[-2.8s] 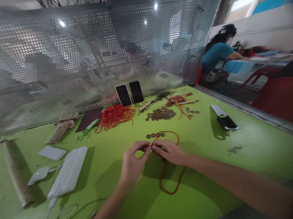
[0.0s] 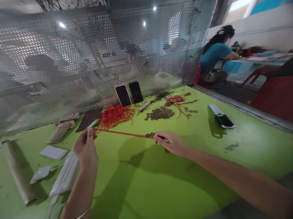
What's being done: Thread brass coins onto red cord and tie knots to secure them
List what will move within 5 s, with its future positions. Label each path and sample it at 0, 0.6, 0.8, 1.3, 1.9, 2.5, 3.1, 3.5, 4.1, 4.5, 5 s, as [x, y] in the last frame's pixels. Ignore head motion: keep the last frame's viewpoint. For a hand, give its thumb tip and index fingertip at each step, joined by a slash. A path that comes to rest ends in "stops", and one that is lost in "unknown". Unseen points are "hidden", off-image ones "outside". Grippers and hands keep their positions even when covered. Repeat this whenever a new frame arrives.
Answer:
red cord: [125, 134] [119, 133] [119, 134] [121, 134] [132, 141] [129, 142] stops
left hand: [92, 129]/[92, 130] [76, 133]/[77, 139] [76, 137]/[76, 138] [80, 137]/[79, 139] [104, 132]/[99, 128] [153, 148]/[154, 152] [152, 148]/[152, 151] [153, 149]/[152, 147] [150, 151]/[153, 151] stops
right hand: [154, 138]/[154, 144] [158, 130]/[164, 137] [159, 134]/[161, 137] [161, 135]/[163, 139] [160, 136]/[162, 141] [153, 151]/[160, 154] [154, 150]/[157, 156] [154, 146]/[156, 154] [154, 151]/[154, 149] [156, 150]/[156, 150] [153, 152]/[153, 151]

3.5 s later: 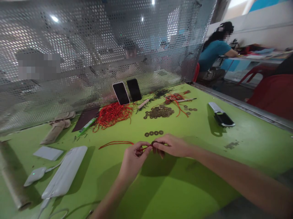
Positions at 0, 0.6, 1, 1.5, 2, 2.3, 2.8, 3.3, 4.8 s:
red cord: [126, 142] [126, 142] [127, 142] [126, 142] [130, 142] [130, 141] [131, 141] [144, 136] [141, 128]
brass coin: [153, 144] [151, 148] [152, 148] [152, 148] [151, 148] [149, 149] [148, 148] [148, 147] [99, 147]
left hand: [152, 148]/[151, 147] [149, 151]/[152, 151] [148, 152]/[152, 151] [149, 152]/[150, 152] [152, 151]/[149, 148] [152, 151]/[153, 151] [151, 151]/[150, 149] [150, 150]/[149, 149] [102, 147]/[99, 146]
right hand: [153, 145]/[155, 154] [154, 150]/[153, 148] [155, 149]/[155, 149] [152, 152]/[153, 150] [151, 146]/[153, 146] [152, 147]/[153, 147] [151, 148]/[152, 145] [160, 129]/[160, 129] [176, 111]/[176, 118]

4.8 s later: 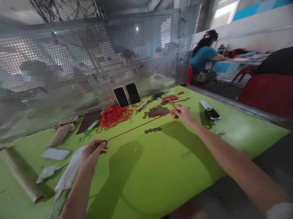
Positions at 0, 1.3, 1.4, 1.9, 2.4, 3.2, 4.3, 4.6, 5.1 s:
red cord: [141, 125] [167, 138] [168, 139] [168, 140] [169, 139] [170, 140] [171, 141] stops
brass coin: [105, 143] [133, 152] [132, 154] [132, 155] [132, 153] [136, 153] stops
left hand: [107, 143]/[105, 143] [135, 155]/[134, 153] [134, 156]/[132, 153] [136, 157]/[133, 155] [133, 155]/[131, 156] [139, 159]/[136, 151] [139, 159]/[135, 153] [138, 158]/[133, 154] [137, 160]/[136, 153]
right hand: [171, 109]/[171, 115] [135, 156]/[133, 150] [134, 157]/[132, 151] [135, 159]/[135, 153] [134, 158]/[134, 154] [137, 154]/[137, 154] [138, 157]/[137, 154] [138, 161]/[137, 157] [140, 157]/[140, 155]

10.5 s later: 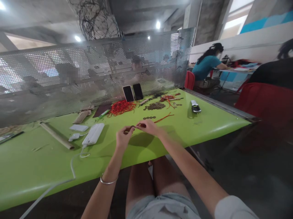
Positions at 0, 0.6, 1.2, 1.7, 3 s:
red cord: [159, 120] [158, 120] [139, 124] [133, 127] [131, 114]
left hand: [134, 129]/[133, 128] [133, 128]/[132, 128] [123, 125]/[122, 126] [121, 119]/[119, 120] [126, 102]/[125, 103]
right hand: [136, 128]/[137, 128] [136, 127]/[136, 126] [160, 114]/[153, 117] [156, 110]/[156, 115] [145, 120]/[146, 119]

